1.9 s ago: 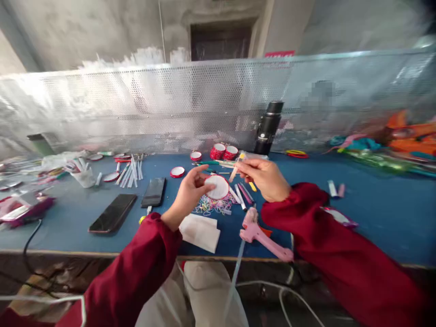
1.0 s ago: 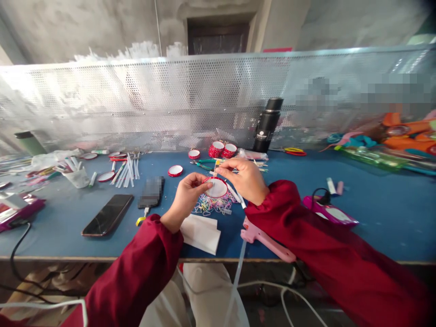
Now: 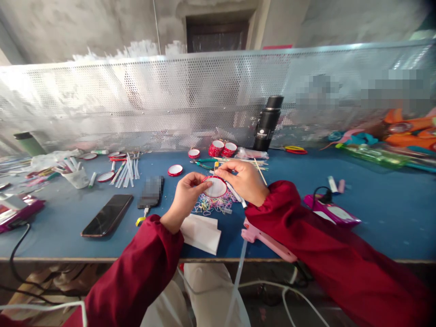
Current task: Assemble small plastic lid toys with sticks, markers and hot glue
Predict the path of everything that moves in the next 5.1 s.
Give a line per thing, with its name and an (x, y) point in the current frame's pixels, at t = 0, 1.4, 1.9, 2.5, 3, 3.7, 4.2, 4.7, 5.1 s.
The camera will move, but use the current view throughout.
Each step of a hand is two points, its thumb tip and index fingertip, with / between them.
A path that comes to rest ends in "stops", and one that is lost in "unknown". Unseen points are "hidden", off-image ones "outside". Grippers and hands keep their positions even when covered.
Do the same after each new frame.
red-rimmed white plastic lid: (216, 187) (211, 188) (215, 189) (219, 195) (223, 200) (216, 220) (191, 204) (188, 192) (189, 197)
wooden stick with yellow tip: (215, 169) (211, 169) (214, 170) (215, 175) (218, 178) (207, 191) (190, 186) (182, 176) hidden
left hand: (214, 182)/(206, 183) (213, 180)/(203, 182) (217, 184)/(210, 178) (222, 186)/(217, 188) (224, 193)/(219, 192) (216, 207)/(210, 203) (192, 193)/(192, 192) (188, 186)/(185, 183) (191, 189)/(186, 187)
right hand: (215, 169)/(215, 175) (212, 185)/(211, 177) (215, 187)/(215, 177) (219, 192)/(220, 181) (223, 204)/(223, 189) (241, 233)/(247, 207) (329, 274)/(313, 252) (324, 280)/(311, 261) (317, 268)/(306, 251)

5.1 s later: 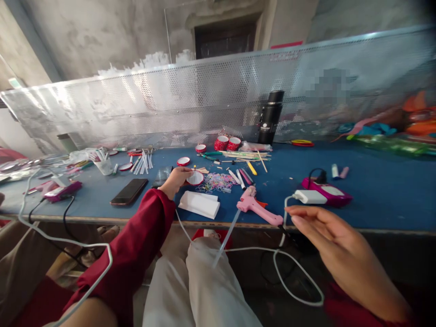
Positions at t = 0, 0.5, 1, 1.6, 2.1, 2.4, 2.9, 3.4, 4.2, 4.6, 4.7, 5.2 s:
pink hot glue gun: (254, 204) (254, 204) (254, 204) (253, 204) (252, 204) (251, 200) (327, 177) (305, 251) (297, 257) stops
tiny white stick piece: hidden hidden hidden hidden (211, 221) (209, 219) (202, 215) (226, 213) (232, 217) stops
left hand: (197, 173)/(193, 171) (198, 175)/(196, 176) (193, 167)/(195, 168) (228, 221)/(236, 215) (212, 224)/(209, 217) (211, 222)/(207, 212) (205, 217)/(205, 208) (219, 213)/(227, 211) (223, 214)/(230, 212) stops
right hand: (292, 215)/(289, 210) (233, 166)/(234, 166) unknown

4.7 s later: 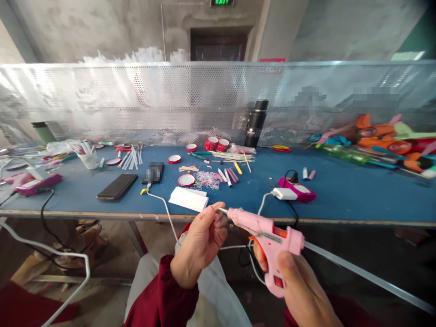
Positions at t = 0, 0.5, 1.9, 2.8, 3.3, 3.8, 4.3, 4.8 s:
red-rimmed white plastic lid: (186, 181) (186, 181) (186, 181) (183, 180) (183, 169) (212, 241) stops
pink hot glue gun: (271, 239) (271, 238) (250, 192) hidden hidden (243, 196) stops
tiny white stick piece: (221, 209) (221, 208) (186, 200) (168, 205) (164, 204) (189, 210) hidden hidden
left hand: (214, 207)/(219, 206) (212, 206)/(218, 206) (180, 200)/(186, 200) (163, 205)/(169, 204) (158, 205)/(166, 204) (183, 210)/(188, 208) (195, 211)/(199, 211) (195, 212)/(199, 207)
right hand: (280, 247)/(263, 263) (280, 245)/(259, 256) (249, 196)/(257, 198) (180, 177)/(191, 171) (179, 173)/(189, 161) (209, 254)/(215, 224) stops

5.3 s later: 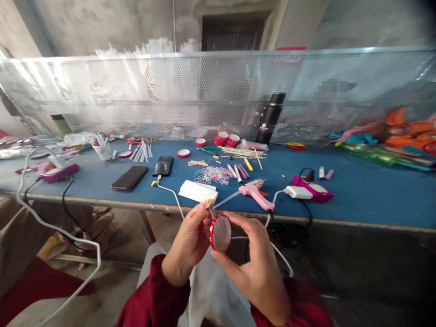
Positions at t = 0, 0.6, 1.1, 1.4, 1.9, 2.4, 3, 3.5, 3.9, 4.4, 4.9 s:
red-rimmed white plastic lid: (221, 233) (221, 232) (221, 230) (229, 223) (232, 243) (237, 288) (243, 304) (240, 308) outside (229, 293) (231, 293)
wooden stick with yellow tip: (211, 211) (212, 210) (213, 207) (221, 200) (219, 207) (224, 227) (228, 233) (222, 236) (209, 249) (219, 233) (217, 232)
left hand: (206, 205)/(210, 201) (207, 203)/(211, 199) (206, 201)/(212, 198) (201, 203)/(217, 201) (210, 225)/(221, 222) (211, 250)/(224, 251) (210, 257)/(216, 277) (201, 245)/(217, 243) (198, 236)/(217, 237) (201, 261)/(206, 277) (205, 268)/(211, 278)
right hand: (215, 245)/(228, 217) (215, 244)/(230, 216) (216, 242)/(230, 214) (220, 233)/(238, 209) (215, 244)/(235, 220) (252, 273)/(241, 272) (256, 280)/(248, 287) (250, 279)/(249, 293) (241, 287)/(244, 306) (244, 276)/(239, 283) (217, 292)/(237, 250)

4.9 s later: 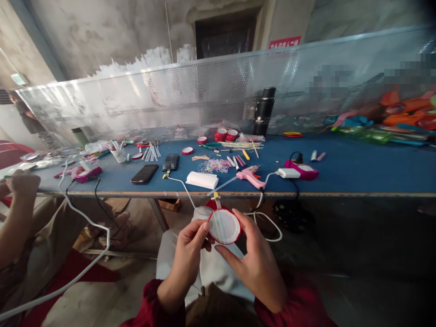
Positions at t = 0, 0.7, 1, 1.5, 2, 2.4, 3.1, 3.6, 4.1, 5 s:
red-rimmed white plastic lid: (225, 226) (222, 243) (220, 244) (220, 244) (221, 244) (224, 238) (221, 240) (228, 227) (233, 224) (225, 213)
wooden stick with yellow tip: (217, 202) (212, 213) (210, 214) (211, 215) (211, 215) (215, 213) (211, 214) (223, 202) (230, 199) (220, 190)
left hand: (210, 223)/(215, 233) (200, 207)/(214, 206) (200, 205)/(214, 206) (202, 207)/(215, 211) (202, 207)/(216, 210) (205, 210)/(209, 205) (209, 211)/(208, 214) (213, 215)/(215, 204) (200, 215)/(198, 222) (218, 221)/(212, 229)
right hand: (220, 241)/(233, 212) (216, 256)/(227, 222) (215, 258)/(226, 223) (215, 259)/(227, 223) (215, 258)/(226, 223) (221, 247)/(230, 222) (220, 247)/(225, 224) (221, 237)/(238, 212) (226, 232)/(242, 209) (221, 219)/(235, 197)

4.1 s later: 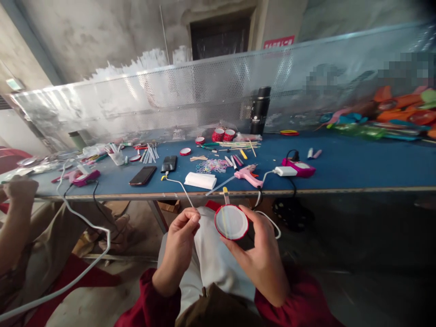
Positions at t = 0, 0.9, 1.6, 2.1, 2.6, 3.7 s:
red-rimmed white plastic lid: (231, 223) (222, 212) (209, 132) hidden hidden hidden
wooden stick with yellow tip: (227, 198) (217, 189) (204, 124) hidden hidden hidden
left hand: (198, 215)/(197, 222) (216, 220)/(211, 228) (196, 165)/(197, 171) (190, 168)/(192, 168) (192, 172)/(194, 170) unknown
right hand: (224, 231)/(240, 207) (219, 218)/(232, 196) (209, 140)/(211, 127) (199, 142)/(204, 136) unknown

